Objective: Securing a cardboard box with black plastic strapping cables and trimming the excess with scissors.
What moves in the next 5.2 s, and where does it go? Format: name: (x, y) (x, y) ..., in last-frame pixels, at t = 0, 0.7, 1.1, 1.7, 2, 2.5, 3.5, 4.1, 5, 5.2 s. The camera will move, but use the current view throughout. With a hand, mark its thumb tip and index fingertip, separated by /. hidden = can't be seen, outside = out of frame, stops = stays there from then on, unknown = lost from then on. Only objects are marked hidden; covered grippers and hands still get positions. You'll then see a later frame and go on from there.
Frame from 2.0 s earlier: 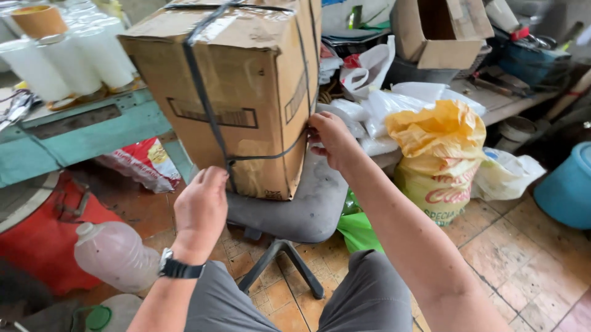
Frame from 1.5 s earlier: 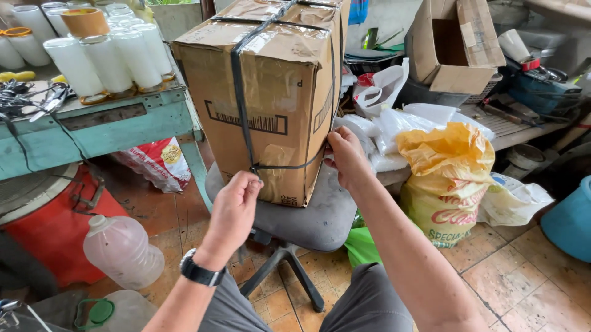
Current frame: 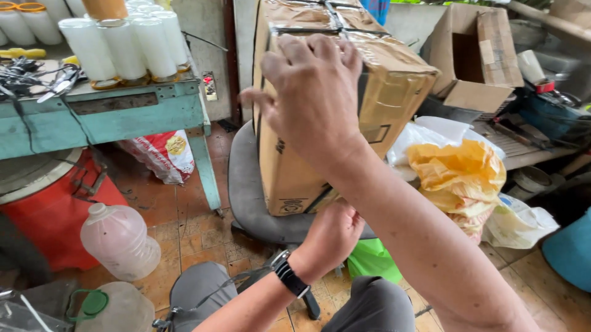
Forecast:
strapped cardboard box: (337, 111) (315, 99) (315, 99) (311, 93) stops
black plastic strap: (319, 197) (348, 185) (364, 178) (350, 182) (316, 178) (306, 159) (315, 156) stops
gray swivel chair: (282, 221) (272, 204) (280, 204) (283, 208) (290, 215) stops
left hand: (363, 209)/(362, 219) (370, 196)/(362, 208) (351, 183)/(347, 193) (335, 184)/(338, 188) (302, 176)/(300, 184) (288, 164)/(291, 159) (303, 168)/(304, 158) (311, 172)/(314, 170) (317, 167)/(309, 169) (308, 168)/(306, 166)
right hand: (252, 88)/(271, 67) (394, 84)/(396, 66) (407, 74)/(408, 68) (411, 72)/(408, 64) (343, 160)/(342, 154) (334, 161)/(335, 164) (331, 160)/(334, 158) (336, 159)/(340, 165) (330, 161)/(334, 160) (330, 159)/(335, 158)

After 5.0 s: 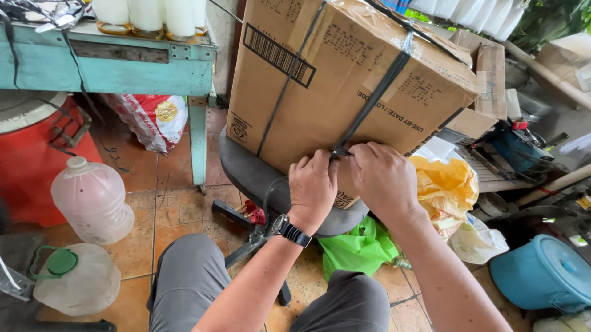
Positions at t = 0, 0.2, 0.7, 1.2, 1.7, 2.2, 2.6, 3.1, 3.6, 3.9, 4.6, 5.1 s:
black plastic strap: (338, 152) (340, 151) (338, 156) (330, 157) (330, 172) (333, 174) (329, 175) (330, 168) (332, 162) (336, 154) (337, 156) (330, 163)
left hand: (338, 161)/(330, 161) (330, 159)/(328, 158) (327, 182)/(325, 184) (312, 150)/(316, 169) (320, 237)/(309, 255) (319, 253)/(308, 266) (280, 219)/(291, 227) (259, 183)/(273, 206) (313, 158)/(311, 156) (345, 161)/(327, 159) (328, 168)/(322, 168) (304, 167)/(309, 160)

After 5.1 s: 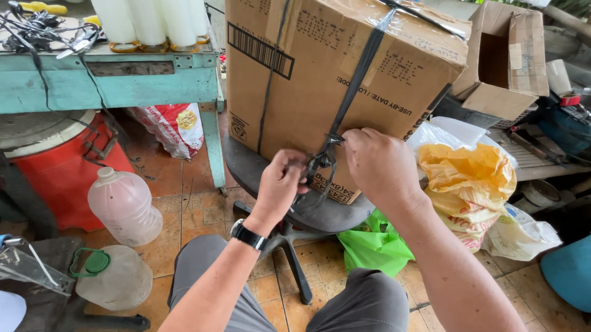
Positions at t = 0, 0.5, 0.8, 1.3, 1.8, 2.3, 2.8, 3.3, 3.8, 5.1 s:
black plastic strap: (321, 159) (322, 161) (327, 157) (310, 157) (320, 154) (330, 150) (293, 145) (317, 158) (335, 147) (332, 149)
left hand: (297, 164)/(302, 157) (303, 165)/(311, 157) (311, 162)/(312, 155) (232, 170)/(240, 169) (263, 232)/(269, 230) (317, 157)/(306, 155) (80, 145)/(82, 147) (184, 222)/(184, 196) (339, 157)/(330, 136) (324, 146)/(326, 147)
right hand: (353, 143)/(359, 153) (351, 144)/(357, 154) (350, 144)/(356, 155) (349, 146)/(358, 156) (352, 145)/(353, 146) (350, 147)/(351, 143) (354, 145)/(358, 158) (350, 150)/(350, 158) (347, 146)/(347, 147) (357, 156)/(349, 156)

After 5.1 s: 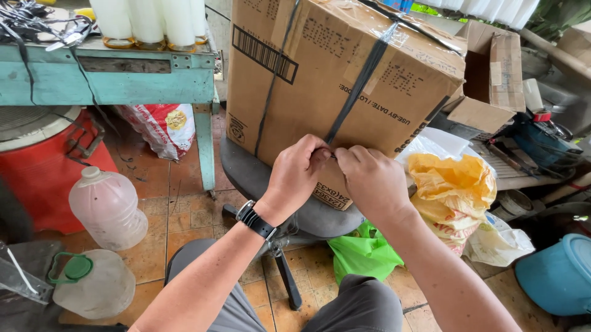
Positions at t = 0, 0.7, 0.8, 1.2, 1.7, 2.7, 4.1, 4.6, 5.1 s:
black plastic strap: (331, 153) (326, 147) (327, 146) (330, 142) (327, 139) (330, 146) (337, 150) (335, 151) (341, 160)
left hand: (324, 150)/(326, 150) (308, 150)/(308, 147) (310, 149)/(308, 149) (311, 145)/(312, 143) (305, 150)/(316, 150) (322, 159)/(319, 163) (326, 145)/(328, 168) (325, 133)/(325, 154) (325, 133)/(331, 159)
right hand: (354, 161)/(346, 161) (351, 149)/(347, 147) (349, 149)/(347, 149) (352, 146)/(352, 148) (349, 142)/(350, 145) (345, 142)/(349, 145) (317, 178)/(329, 168) (328, 161)/(324, 162) (371, 201)/(367, 212)

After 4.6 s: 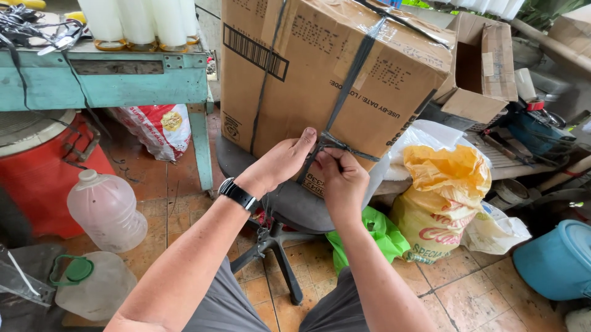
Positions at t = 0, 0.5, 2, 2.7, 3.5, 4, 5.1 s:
black plastic strap: (328, 143) (334, 152) (333, 153) (340, 147) (332, 149) (326, 141) (321, 136)
gray swivel chair: (294, 205) (294, 205) (294, 205) (294, 205) (311, 187) (298, 180) (298, 180)
left hand: (316, 126)/(319, 147) (316, 126)/(324, 151) (344, 161)/(355, 164) (339, 164)/(342, 169) (308, 166)/(311, 180) (275, 124)/(284, 133) (296, 116)/(300, 115)
right hand: (321, 154)/(317, 154) (365, 191)/(361, 202) outside (358, 63)/(380, 25) (370, 58)/(384, 31) (367, 58)/(384, 34) (342, 138)/(349, 143)

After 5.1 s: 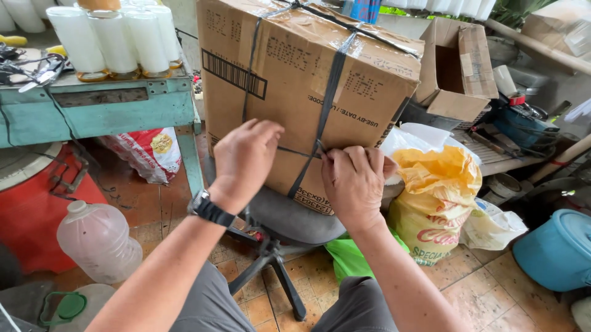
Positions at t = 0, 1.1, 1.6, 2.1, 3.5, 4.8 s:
black plastic strap: (305, 154) (310, 146) (294, 161) (298, 159) (316, 168) (318, 157)
left hand: (279, 137)/(282, 135) (312, 138)/(310, 137) (276, 165)/(264, 163) (266, 155)/(259, 161) (315, 222)/(312, 224) (308, 156)/(312, 157)
right hand: (326, 155)/(333, 160) (321, 149)/(318, 144) (322, 162)/(307, 150) (334, 163)/(333, 158) (343, 180)/(341, 177) (333, 159)/(333, 161)

